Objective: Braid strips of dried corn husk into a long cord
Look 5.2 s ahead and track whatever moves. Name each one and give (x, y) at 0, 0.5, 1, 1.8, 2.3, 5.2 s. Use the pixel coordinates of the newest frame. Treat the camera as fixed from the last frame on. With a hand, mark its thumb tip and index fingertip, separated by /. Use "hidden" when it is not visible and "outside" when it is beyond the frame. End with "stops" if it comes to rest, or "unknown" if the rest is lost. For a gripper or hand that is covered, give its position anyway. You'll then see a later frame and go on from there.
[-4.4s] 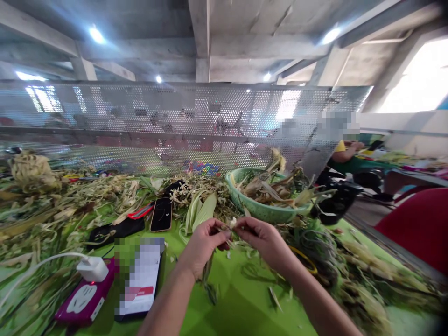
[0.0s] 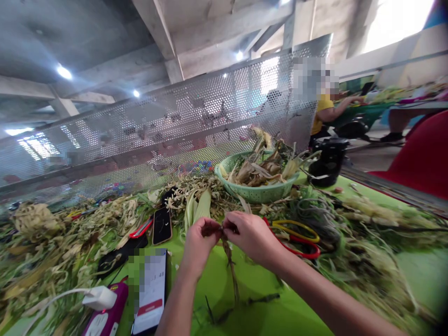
braided corn husk cord: (231, 263) (232, 263) (229, 266) (231, 261) (228, 259) (213, 301)
left hand: (224, 232)/(220, 227) (219, 225)/(218, 223) (222, 226)/(219, 224) (220, 225)/(217, 223) (213, 222)/(214, 221) (182, 232)/(187, 222)
right hand: (230, 229)/(227, 231) (226, 225)/(223, 227) (226, 228)/(222, 228) (223, 222)/(224, 221) (224, 224)/(228, 226) unknown

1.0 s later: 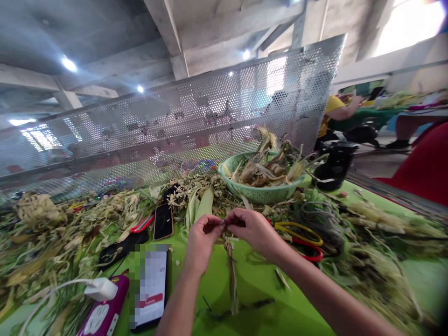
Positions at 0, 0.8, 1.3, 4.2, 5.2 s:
braided corn husk cord: (231, 264) (233, 259) (231, 258) (218, 298) (225, 276)
left hand: (225, 225)/(222, 222) (224, 224)/(221, 221) (216, 220)/(218, 220) (188, 229)/(192, 219) (230, 247)/(225, 237)

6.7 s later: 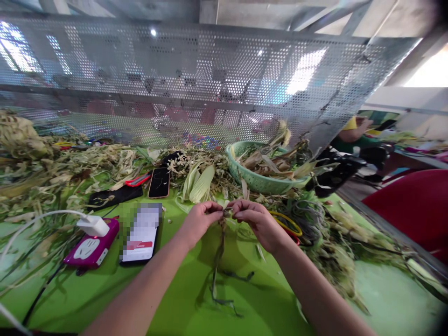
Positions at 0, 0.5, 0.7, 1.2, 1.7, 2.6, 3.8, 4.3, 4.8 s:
braided corn husk cord: (221, 250) (229, 249) (228, 250) (223, 245) (227, 248) (207, 239) (217, 246) (223, 253) (223, 251)
left hand: (227, 213)/(227, 211) (229, 215)/(230, 213) (229, 214)/(230, 213) (231, 214)/(232, 210) (232, 216)/(233, 214) (223, 206)/(224, 209) (231, 217)/(228, 212) (234, 220)/(228, 215) (228, 214)/(224, 211)
right hand: (237, 214)/(236, 215) (234, 206)/(235, 207) (237, 205)/(237, 205) (238, 206)/(239, 207) (238, 205)/(240, 206) (238, 205)/(239, 207) (233, 211)/(233, 212) stops

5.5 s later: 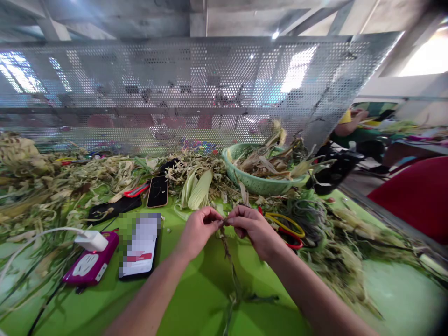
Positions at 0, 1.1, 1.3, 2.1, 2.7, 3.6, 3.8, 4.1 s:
braided corn husk cord: (230, 259) (217, 256) (218, 257) (214, 258) (215, 258) (224, 264) stops
right hand: (229, 220)/(232, 220) (230, 212)/(225, 208) (225, 217)/(221, 216) (228, 220)/(226, 223) stops

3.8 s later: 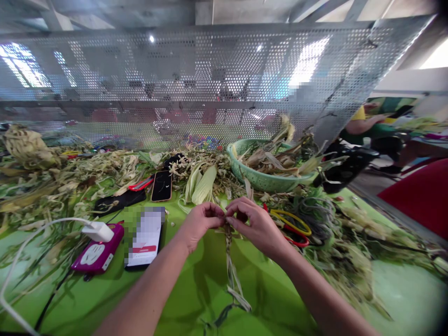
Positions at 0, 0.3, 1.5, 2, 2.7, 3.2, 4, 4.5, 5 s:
braided corn husk cord: (229, 259) (229, 260) (236, 257) (234, 251) (229, 245) (228, 249) (236, 250) stops
left hand: (229, 222)/(223, 214) (231, 221)/(223, 214) (231, 220)/(223, 213) (230, 220)/(223, 212) (219, 220)/(223, 212) (217, 216)/(220, 210) (223, 213)/(221, 218) (220, 207)/(218, 214) (225, 210)/(227, 209)
right hand: (231, 218)/(229, 219) (231, 218)/(229, 219) (232, 216)/(230, 218) (231, 214)/(230, 216) (231, 214)/(231, 218) (232, 214)/(232, 217) (232, 214)/(231, 219) (234, 211)/(234, 217) (234, 207)/(231, 209)

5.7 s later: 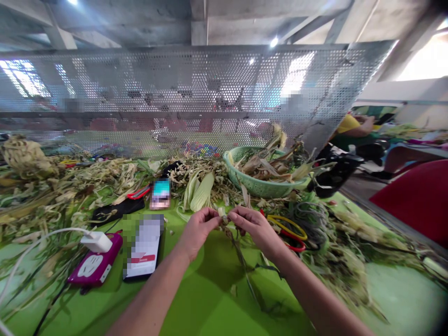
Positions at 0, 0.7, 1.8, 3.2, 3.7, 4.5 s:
braided corn husk cord: (240, 256) (224, 259) (216, 256) (221, 252) (223, 252) (225, 255)
scissors with red and yellow handles: (284, 231) (284, 231) (284, 231) (316, 243) (293, 266) (272, 262)
left hand: (224, 217)/(221, 218) (225, 221)/(225, 222) (219, 215)/(218, 217) (216, 211)/(214, 211) (213, 208)/(212, 208) (220, 212)/(219, 213)
right hand: (230, 213)/(230, 223) (227, 220)/(227, 224) (266, 199)/(262, 191) (306, 237)/(290, 215) (279, 262)/(266, 233) (257, 254)/(246, 253)

